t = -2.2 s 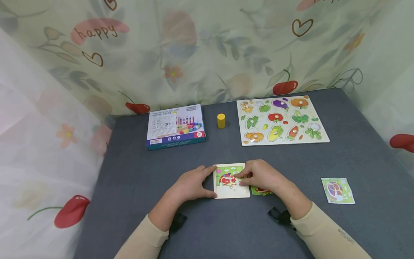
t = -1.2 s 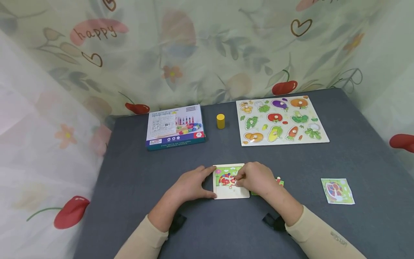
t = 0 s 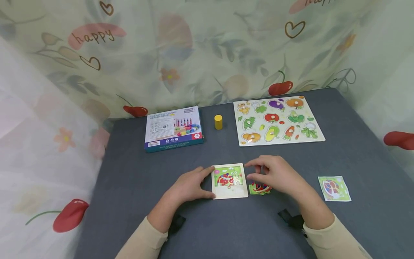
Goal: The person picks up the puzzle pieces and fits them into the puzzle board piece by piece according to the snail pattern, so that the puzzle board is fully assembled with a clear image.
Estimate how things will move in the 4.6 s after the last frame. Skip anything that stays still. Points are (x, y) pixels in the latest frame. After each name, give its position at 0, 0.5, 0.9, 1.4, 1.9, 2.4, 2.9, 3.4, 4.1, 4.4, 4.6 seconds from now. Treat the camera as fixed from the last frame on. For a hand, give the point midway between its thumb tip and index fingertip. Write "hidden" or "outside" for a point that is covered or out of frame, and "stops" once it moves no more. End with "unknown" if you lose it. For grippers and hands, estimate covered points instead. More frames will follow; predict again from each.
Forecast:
green corner puzzle piece with snail neck: (254, 189) (254, 189) (254, 189) (254, 189) (257, 182) (255, 175) (244, 175) (226, 182) (220, 189) stops
right hand: (246, 172) (252, 183) (253, 186) (253, 186) (255, 181) (254, 174) (242, 175) (226, 181) (220, 187) stops

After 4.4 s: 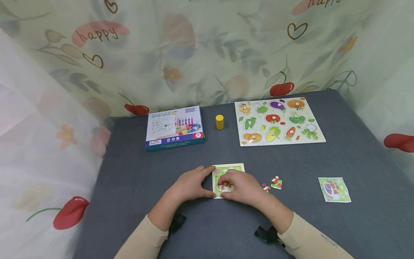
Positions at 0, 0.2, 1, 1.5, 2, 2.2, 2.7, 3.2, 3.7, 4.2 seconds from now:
right hand: (220, 188) (221, 187) (219, 189) (221, 184) (233, 180) (238, 179) (255, 178) (262, 186) (262, 187) (264, 184)

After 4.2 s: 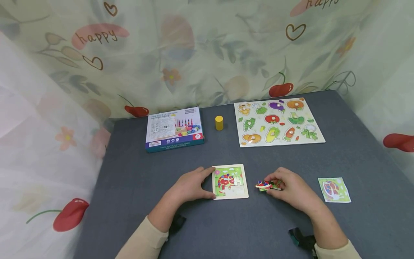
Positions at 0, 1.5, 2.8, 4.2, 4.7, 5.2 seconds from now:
puzzle piece with red and purple snail shell: (263, 186) (234, 181) (229, 188) stops
right hand: (263, 185) (238, 180) (228, 188) (230, 189) (233, 182) (252, 175)

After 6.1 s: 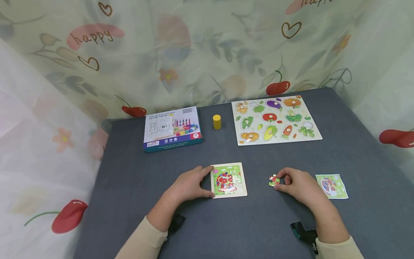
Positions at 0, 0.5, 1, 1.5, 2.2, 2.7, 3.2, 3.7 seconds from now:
green corner puzzle piece with red snail tail: (274, 181) (274, 177) (267, 171) (251, 175) (238, 186) stops
right hand: (273, 181) (273, 177) (268, 173) (252, 175) (240, 185) (240, 187) (235, 185) (237, 182)

